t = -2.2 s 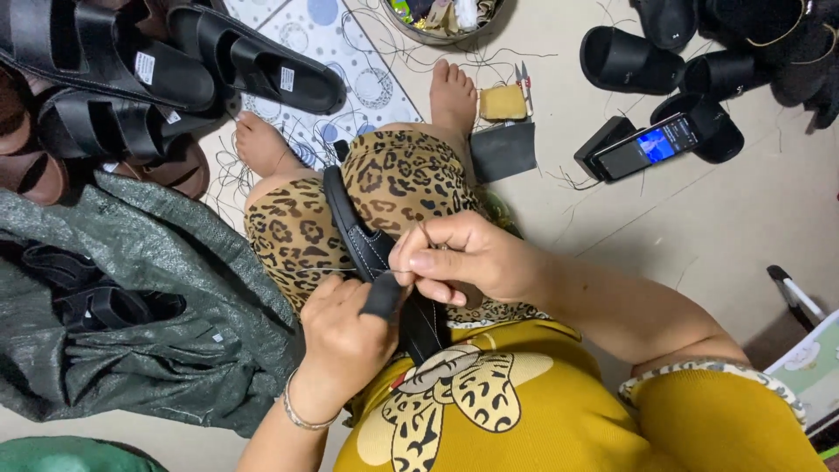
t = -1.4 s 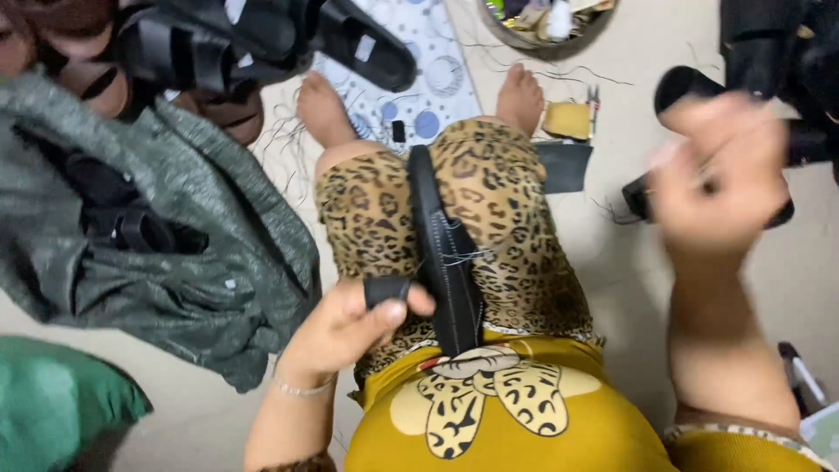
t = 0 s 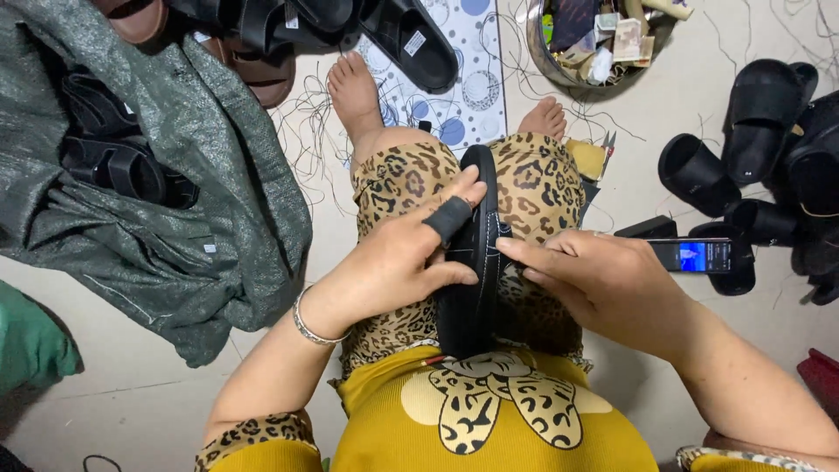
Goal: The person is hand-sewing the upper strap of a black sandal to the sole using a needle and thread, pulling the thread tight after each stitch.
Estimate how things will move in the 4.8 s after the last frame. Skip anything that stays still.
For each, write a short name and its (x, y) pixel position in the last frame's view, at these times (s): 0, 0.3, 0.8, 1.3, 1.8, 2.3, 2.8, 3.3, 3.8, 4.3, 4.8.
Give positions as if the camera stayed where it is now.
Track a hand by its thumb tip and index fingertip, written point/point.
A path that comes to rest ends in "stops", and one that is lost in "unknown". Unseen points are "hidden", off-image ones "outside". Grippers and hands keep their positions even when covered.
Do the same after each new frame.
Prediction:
black sandal with white stitching: (472, 252) (471, 252) (474, 254) (469, 255) (478, 254) (477, 252) (478, 254) (483, 253) (478, 261) (493, 287) (504, 264)
sewing awl with hooked needle: (527, 256) (523, 252) (515, 246) (644, 237) (634, 296) (753, 216) outside hidden hidden hidden hidden
thin sewing thread: (482, 249) (473, 249) (476, 241) (506, 241) (504, 247) (501, 243) (504, 239) (501, 262) (500, 254) stops
left hand: (472, 279)/(484, 181) (479, 277)/(485, 185) (446, 274)/(452, 265) (428, 234)/(429, 207) (383, 215)/(383, 193) (386, 221)/(392, 202) (287, 189)/(289, 175) (461, 264)/(466, 219) (444, 314)/(420, 340) (351, 291)/(365, 259) (330, 278)/(335, 264)
right hand: (540, 272)/(506, 246) (555, 268)/(508, 244) (514, 261)/(511, 218) (660, 267)/(637, 216) (588, 329)/(586, 301) (568, 251)/(539, 236) (816, 147)/(838, 121) (538, 299)/(516, 288) (596, 203)/(580, 261) (488, 238)/(503, 188) (486, 255)/(498, 237)

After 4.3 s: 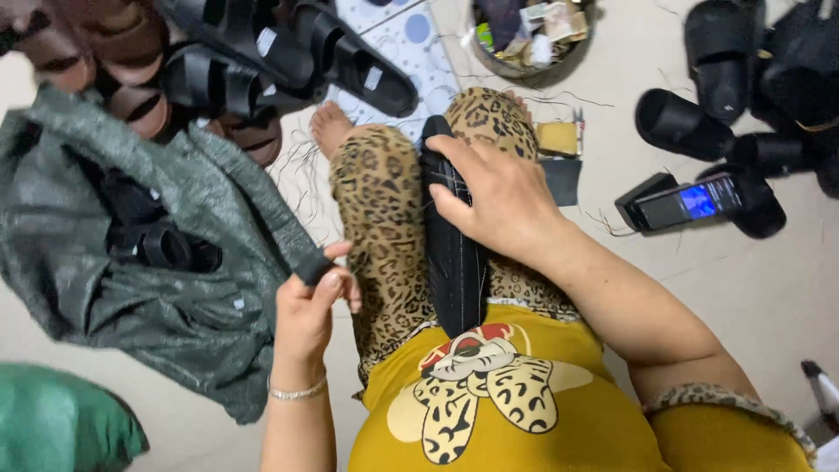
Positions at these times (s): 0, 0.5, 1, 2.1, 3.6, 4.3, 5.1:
black sandal with white stitching: (454, 233) (460, 213) (448, 211) (439, 208) (428, 204) (439, 217) (448, 222)
sewing awl with hooked needle: hidden hidden (600, 148) (504, 215) (526, 217) hidden hidden
thin sewing thread: (454, 204) (456, 206) (458, 208) (452, 212) (454, 215) (459, 224) (468, 230)
left hand: (334, 274)/(343, 245) (320, 274)/(325, 263) (317, 245)/(309, 229) (453, 243)/(429, 156) (343, 211)/(332, 204) (450, 253)/(421, 228) (479, 259)/(424, 203)
right hand: (435, 188)/(434, 139) (443, 209)/(442, 183) (545, 156)/(575, 101) (522, 232)/(473, 216) (506, 241)/(494, 224) (492, 239)/(481, 240) (497, 235)/(479, 221)

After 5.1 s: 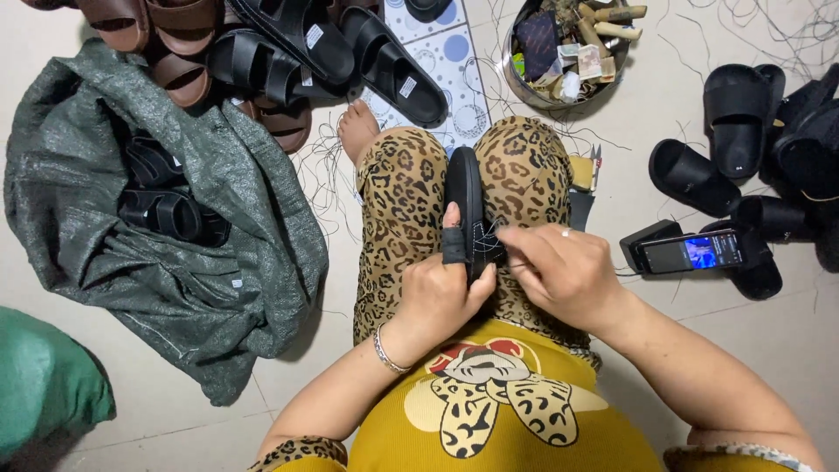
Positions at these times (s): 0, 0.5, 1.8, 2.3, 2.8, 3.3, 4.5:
black sandal with white stitching: (468, 229) (469, 216) (469, 229) (468, 207) (468, 226) (463, 208) (468, 213)
sewing awl with hooked needle: hidden hidden (628, 175) (593, 194) (557, 213) (518, 234) (495, 227)
thin sewing thread: (486, 240) (483, 230) (504, 228) (485, 226) (486, 230) (475, 227) hidden
left hand: (492, 271)/(448, 208) (489, 266)/(448, 202) (448, 284)/(410, 278) (448, 157)/(458, 137) (333, 79)/(354, 103) (469, 245)/(451, 145) (483, 257)/(471, 157)
right hand: (515, 249)/(500, 232) (516, 237)/(502, 229) (627, 166)/(625, 155) (520, 260)/(514, 252) (567, 183)/(557, 209) (535, 251)/(501, 229) (527, 240)/(503, 221)

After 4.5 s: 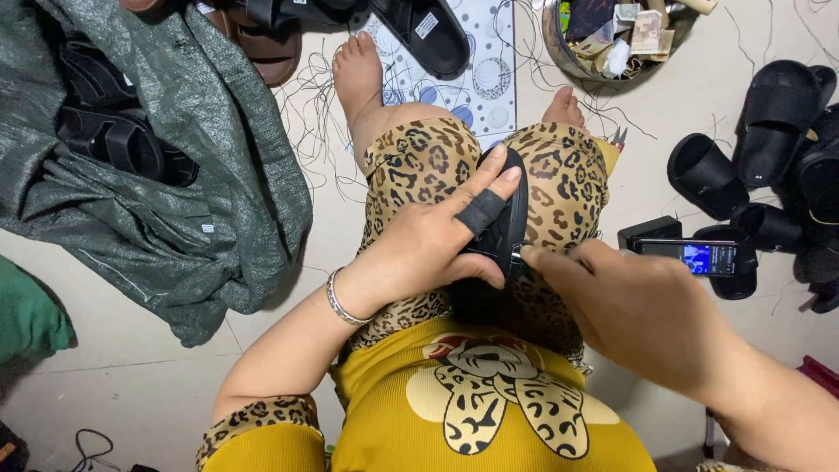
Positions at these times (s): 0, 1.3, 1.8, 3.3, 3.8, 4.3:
black sandal with white stitching: (496, 233) (502, 248) (495, 243) (520, 241) (498, 240) (493, 238)
sewing awl with hooked needle: (524, 257) (610, 319) (728, 217) hidden (553, 317) (596, 271)
left hand: (502, 281)/(512, 171) (454, 246)/(458, 208) (445, 274)/(443, 266) outside outside outside/(399, 33)
right hand: (559, 279)/(536, 253) (560, 335)/(554, 343) (712, 188)/(718, 198) (569, 329)/(555, 332) (517, 316)/(508, 305) (568, 260)/(561, 284)

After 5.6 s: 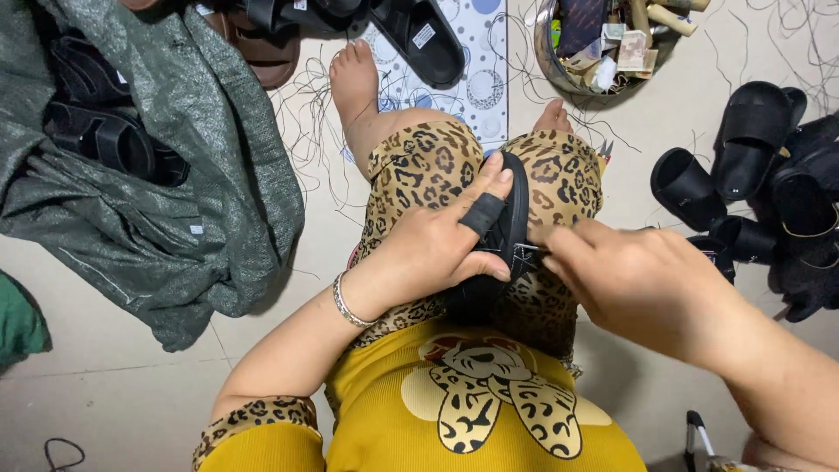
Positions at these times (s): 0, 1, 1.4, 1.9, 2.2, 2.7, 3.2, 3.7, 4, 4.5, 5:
black sandal with white stitching: (498, 236) (492, 246) (500, 256) (499, 244) (493, 239) (504, 255) (526, 251) (492, 239) (489, 247) stops
sewing awl with hooked needle: (535, 249) (675, 252) (643, 272) (648, 247) (650, 233) (654, 213) (575, 293) (571, 286) (569, 282) (566, 274) (522, 261)
thin sewing thread: (514, 252) (535, 253) (524, 262) (514, 258) (506, 253) (517, 255) (533, 266) (508, 251) (511, 258) (509, 255) (489, 253)
left hand: (509, 275)/(502, 174) (466, 248)/(475, 231) (478, 265)/(445, 283) (531, 322)/(507, 338) (516, 288)/(509, 306) (474, 241)/(456, 249) (521, 200)/(531, 187) (359, 50)/(384, 84) (378, 156)/(368, 130) (500, 282)/(508, 183) (476, 265)/(469, 223)
right hand: (567, 267)/(544, 240) (667, 288)/(636, 243) (585, 275)/(587, 238) (554, 263)/(532, 258) (554, 251)/(527, 240) (654, 184)/(647, 192) (546, 290)/(538, 279) (620, 206)/(600, 232) (587, 278)/(584, 246) (575, 286)/(531, 261) (523, 277)/(522, 244)

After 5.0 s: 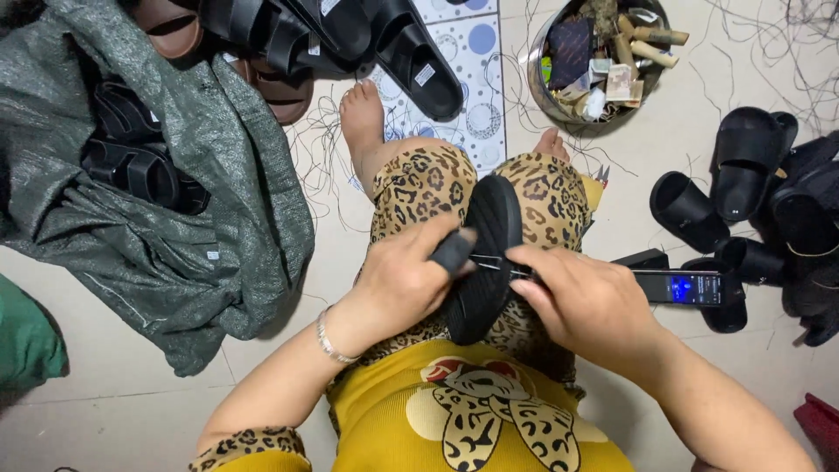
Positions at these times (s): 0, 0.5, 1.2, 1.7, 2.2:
black sandal with white stitching: (484, 260) (493, 247) (495, 264) (500, 264) (489, 260)
sewing awl with hooked needle: (516, 269) (534, 275) (619, 296) (714, 248) (805, 202)
thin sewing thread: (485, 262) (519, 269) (515, 273) (519, 272) (518, 264)
left hand: (473, 273)/(466, 234) (491, 288)/(490, 279) (469, 260)/(468, 228) (463, 264)/(467, 243) (457, 320)/(414, 332)
right hand: (518, 284)/(516, 253) (583, 292)/(556, 277) (570, 311)/(577, 300) (563, 308)/(552, 299) (778, 177)/(775, 177)

